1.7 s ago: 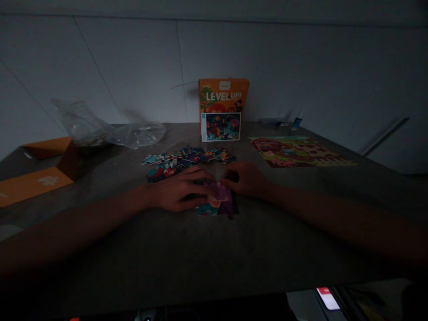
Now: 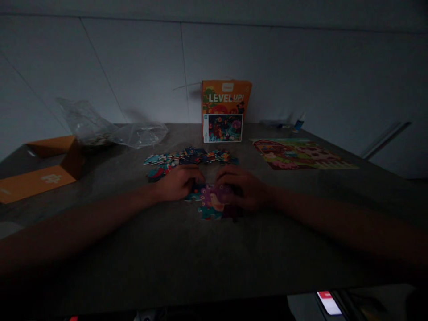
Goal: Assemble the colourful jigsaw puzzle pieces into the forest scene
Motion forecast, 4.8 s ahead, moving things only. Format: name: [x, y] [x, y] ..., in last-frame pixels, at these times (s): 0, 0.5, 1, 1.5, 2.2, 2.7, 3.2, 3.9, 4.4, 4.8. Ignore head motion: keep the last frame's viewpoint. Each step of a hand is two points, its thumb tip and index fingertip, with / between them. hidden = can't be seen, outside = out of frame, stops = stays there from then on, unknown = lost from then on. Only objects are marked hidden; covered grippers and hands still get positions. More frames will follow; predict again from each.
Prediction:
red puzzle piece: hidden hidden hidden hidden [171, 146] [201, 163] [225, 148] [229, 158] hidden hidden
dark puzzle piece with red and white figure: hidden hidden hidden hidden hidden hidden hidden [170, 154] [169, 168] [189, 161]
left hand: [189, 180]/[203, 186] [176, 157]/[172, 150] [177, 158]/[169, 154] [177, 157]/[171, 155] [169, 150]/[167, 145] [192, 170]/[194, 158] [185, 158]/[187, 147] [177, 154]/[178, 154] [175, 182]/[172, 176] [193, 170]/[193, 158]
right hand: [221, 200]/[215, 191] [222, 188]/[219, 187] [222, 188]/[219, 188] [222, 188]/[219, 188] [222, 186]/[216, 183] [223, 190]/[208, 164] [229, 171]/[225, 148] [229, 173]/[229, 159] [230, 171]/[227, 158] [220, 198]/[206, 170]

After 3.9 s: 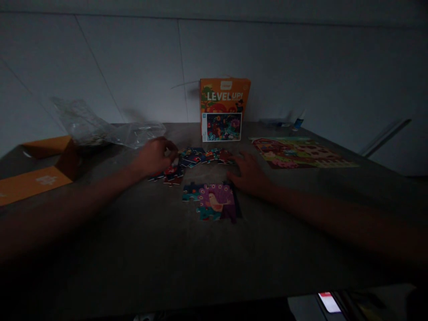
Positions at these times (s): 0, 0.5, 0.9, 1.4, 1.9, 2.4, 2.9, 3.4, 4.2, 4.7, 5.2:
dark puzzle piece with red and white figure: [168, 153] [167, 167] [187, 160] [204, 159] [226, 157] hidden hidden hidden hidden hidden hidden
red puzzle piece: hidden hidden hidden hidden [176, 177] [181, 172] [202, 166] [213, 155] [226, 159] stops
left hand: [175, 153]/[176, 153] [173, 182]/[170, 175] [190, 170]/[191, 158] [193, 182]/[197, 149] [172, 186]/[171, 178] [176, 178]/[177, 171] [198, 175]/[204, 159] [171, 162]/[178, 147] [143, 165]/[156, 161] [146, 165]/[156, 163] [138, 174]/[147, 167]
right hand: [227, 172]/[228, 158] [228, 170]/[226, 157] [218, 198]/[204, 169] [218, 199]/[204, 168] [226, 170]/[226, 155] [221, 179]/[214, 159] [220, 197]/[203, 175] [227, 176]/[213, 155] [230, 170]/[224, 155] [231, 169]/[225, 160] [231, 170]/[224, 161]

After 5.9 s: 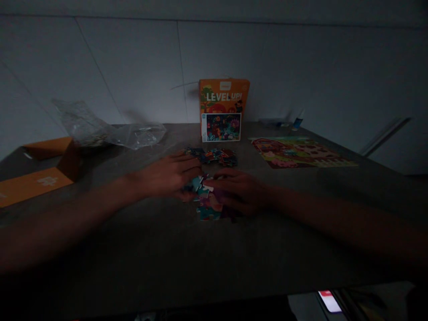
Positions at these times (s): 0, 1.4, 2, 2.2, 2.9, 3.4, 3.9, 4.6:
light teal puzzle piece: [200, 185] [210, 169] [227, 153] [228, 156] [227, 156] [227, 156] [227, 156] hidden
teal and pink puzzle piece: hidden hidden hidden hidden hidden hidden [176, 159] [187, 163]
left hand: [197, 192]/[200, 178] [195, 181]/[209, 184] [176, 153]/[179, 147] [174, 158]/[174, 157] [179, 159]/[173, 162] [190, 164]/[188, 161] [179, 158]/[175, 158] [189, 162]/[185, 163]
right hand: [221, 201]/[204, 186] [225, 188]/[208, 176] [230, 169]/[225, 150] [229, 171]/[227, 153] [228, 170]/[225, 158] [229, 172]/[223, 161] [228, 172]/[223, 162] [226, 177]/[216, 166]

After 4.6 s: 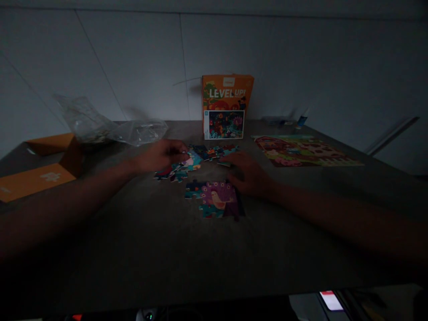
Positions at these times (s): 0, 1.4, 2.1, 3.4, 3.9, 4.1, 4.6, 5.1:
teal and pink puzzle piece: [189, 160] [208, 174] [213, 183] [216, 183] [216, 182] [216, 182] [228, 158] [229, 158]
left hand: [192, 159]/[187, 161] [203, 181]/[216, 165] [197, 182]/[207, 178] [210, 191]/[212, 185] [207, 188]/[210, 179] [207, 188]/[211, 179] [182, 155]/[184, 150] [184, 159]/[183, 158]
right hand: [229, 175]/[218, 163] [227, 185]/[212, 181] [226, 184]/[212, 172] [221, 193]/[214, 169] [221, 193]/[211, 172] [221, 193]/[211, 173] [232, 159]/[229, 160] [233, 159]/[231, 157]

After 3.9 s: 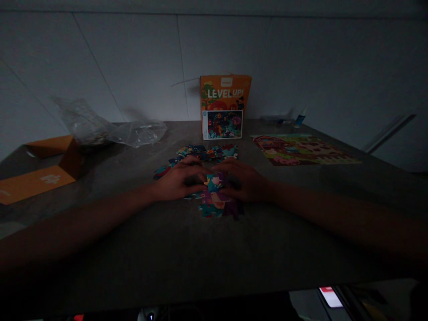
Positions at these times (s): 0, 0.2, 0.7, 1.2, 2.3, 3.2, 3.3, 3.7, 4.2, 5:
teal and pink puzzle piece: [215, 182] [215, 182] [228, 157] [227, 157] [234, 156] stops
teal and white puzzle piece with beige edge: hidden hidden [190, 165] [190, 165] [192, 166] [204, 169] [205, 172] stops
left hand: [206, 187]/[209, 179] [206, 187]/[210, 179] [181, 155]/[183, 151] [183, 159]/[182, 159] [191, 170]/[193, 160] [195, 173]/[203, 171] [197, 174]/[203, 173] [196, 173]/[205, 169] [197, 174]/[205, 168] [197, 174]/[204, 165]
right hand: [220, 192]/[210, 172] [220, 192]/[210, 172] [231, 159]/[228, 159] [232, 158]/[230, 157] [231, 169]/[226, 169] [225, 177]/[216, 175] [224, 181]/[214, 178] [223, 184]/[211, 179] stops

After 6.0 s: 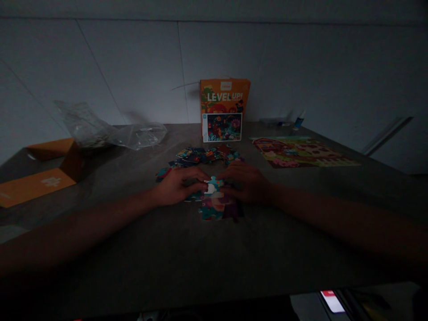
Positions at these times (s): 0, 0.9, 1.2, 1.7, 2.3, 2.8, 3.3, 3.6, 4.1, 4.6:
joined purple and teal puzzle section: [217, 205] [218, 218] [218, 215] [214, 197] stops
teal and white puzzle piece with beige edge: [213, 188] [212, 208] [214, 208] [214, 222] [214, 227] [214, 226] [218, 226] [217, 214] [223, 231] [217, 203]
left hand: [208, 187]/[208, 184] [204, 208]/[212, 195] [199, 230]/[215, 201] [205, 214]/[213, 192] [205, 208]/[214, 193] [205, 207]/[214, 194] [206, 207]/[214, 193] [205, 207]/[214, 194] [204, 205]/[212, 192] [204, 203]/[212, 192]
right hand: [220, 191]/[216, 182] [222, 206]/[219, 200] [224, 210]/[224, 206] [223, 223]/[225, 222] [223, 228]/[224, 226] [222, 225]/[223, 224] [225, 222]/[219, 213] [224, 210]/[220, 206] [231, 225]/[229, 225] [227, 206]/[227, 210]

